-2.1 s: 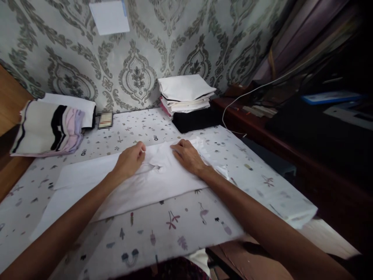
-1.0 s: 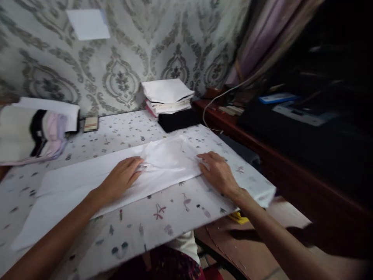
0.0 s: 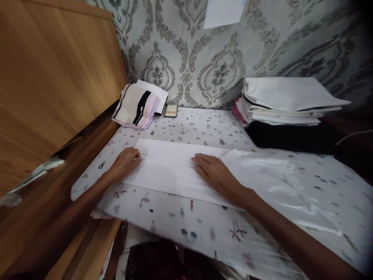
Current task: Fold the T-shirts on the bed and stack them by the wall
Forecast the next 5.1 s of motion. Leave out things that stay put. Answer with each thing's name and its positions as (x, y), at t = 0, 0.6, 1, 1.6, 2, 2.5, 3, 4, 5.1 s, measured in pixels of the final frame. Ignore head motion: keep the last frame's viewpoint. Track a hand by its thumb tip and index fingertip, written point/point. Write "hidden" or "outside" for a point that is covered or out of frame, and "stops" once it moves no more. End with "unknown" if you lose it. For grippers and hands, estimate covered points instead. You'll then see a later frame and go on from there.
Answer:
white T-shirt: (224, 177) (218, 173) (216, 172) (213, 170) (214, 170) (216, 172) (214, 175) (228, 174) (237, 176)
left hand: (140, 158)/(138, 160) (134, 164)/(129, 162) (138, 161)/(134, 157) (132, 160)/(131, 155) (131, 159)/(137, 149) (152, 174)/(147, 157) (137, 140)/(139, 138) (200, 132)/(195, 130) (210, 173)/(209, 159)
right hand: (197, 167)/(192, 160) (179, 166)/(180, 169) (177, 163)/(179, 167) (177, 162)/(177, 167) (176, 162)/(172, 167) (174, 161)/(171, 166) (133, 189)/(137, 183) (199, 183)/(196, 177) (227, 181)/(220, 172)

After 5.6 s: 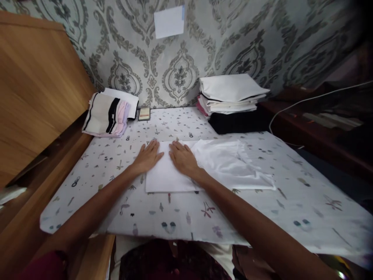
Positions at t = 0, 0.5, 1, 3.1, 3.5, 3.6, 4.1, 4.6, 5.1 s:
white T-shirt: (204, 165) (203, 166) (205, 166) (228, 159) (229, 157) (228, 161) (227, 165) (229, 163) (228, 162)
left hand: (162, 154)/(159, 144) (147, 153)/(149, 144) (151, 145)/(151, 144) (253, 158)/(246, 148) (263, 164)/(255, 152) (262, 169)/(254, 156) (223, 149)/(220, 140) (210, 138)/(203, 137) (203, 135)/(200, 138)
right hand: (171, 152)/(169, 145) (171, 152)/(168, 147) (170, 153)/(168, 149) (264, 142)/(228, 141) (287, 140)/(246, 139) (280, 141)/(257, 136) (239, 161)/(233, 151) (212, 163)/(211, 146) (211, 162)/(209, 147)

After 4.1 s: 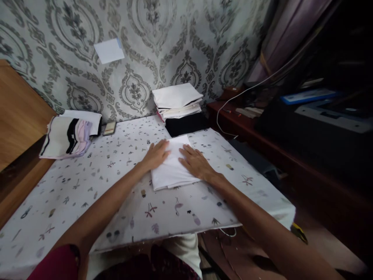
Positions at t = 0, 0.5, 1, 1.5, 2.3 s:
left hand: (167, 150)/(168, 142) (155, 143)/(151, 143) (151, 141)/(149, 144) (152, 191)/(152, 193) (149, 174)/(148, 173)
right hand: (179, 158)/(178, 150) (156, 164)/(160, 149) (156, 164)/(159, 150) (155, 152)/(155, 145) (172, 149)/(173, 146)

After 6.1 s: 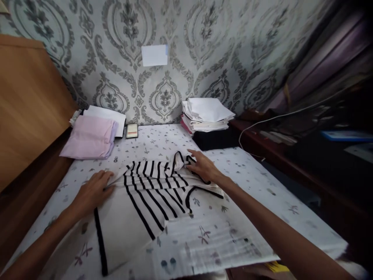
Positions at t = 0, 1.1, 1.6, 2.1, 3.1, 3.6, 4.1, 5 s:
cream top with black stripes: (154, 198) (156, 168) (160, 167) (157, 198) (161, 184) (160, 188) (164, 186) (163, 186)
left hand: (112, 186)/(113, 179) (117, 154)/(117, 152) (112, 192)/(110, 187) unknown
right hand: (188, 166)/(186, 151) (188, 146)/(187, 139) (207, 162)/(208, 163) (230, 197)/(229, 195) (192, 140)/(188, 138) (197, 151)/(194, 147) (198, 154)/(191, 154) (191, 158)/(187, 154)

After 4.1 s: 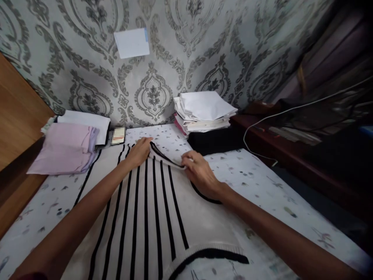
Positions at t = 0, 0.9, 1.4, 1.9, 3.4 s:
left hand: (147, 150)/(154, 141) (159, 156)/(161, 154) (161, 156)/(163, 149) (160, 177)/(163, 168) (111, 229)/(120, 220)
right hand: (189, 163)/(180, 164) (182, 167)/(178, 162) (181, 161)/(180, 155) (196, 171)/(190, 167) (195, 242)/(191, 239)

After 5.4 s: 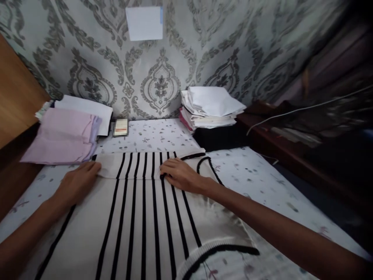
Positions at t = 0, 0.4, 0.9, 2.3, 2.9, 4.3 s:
cream top with black stripes: (147, 210) (144, 211) (146, 213) (149, 218) (149, 218) (152, 231)
right hand: (170, 170)/(162, 172) (203, 156)/(192, 150) (206, 155)/(197, 152) (145, 163)/(146, 162) (173, 160)/(183, 149) (255, 246)/(239, 236)

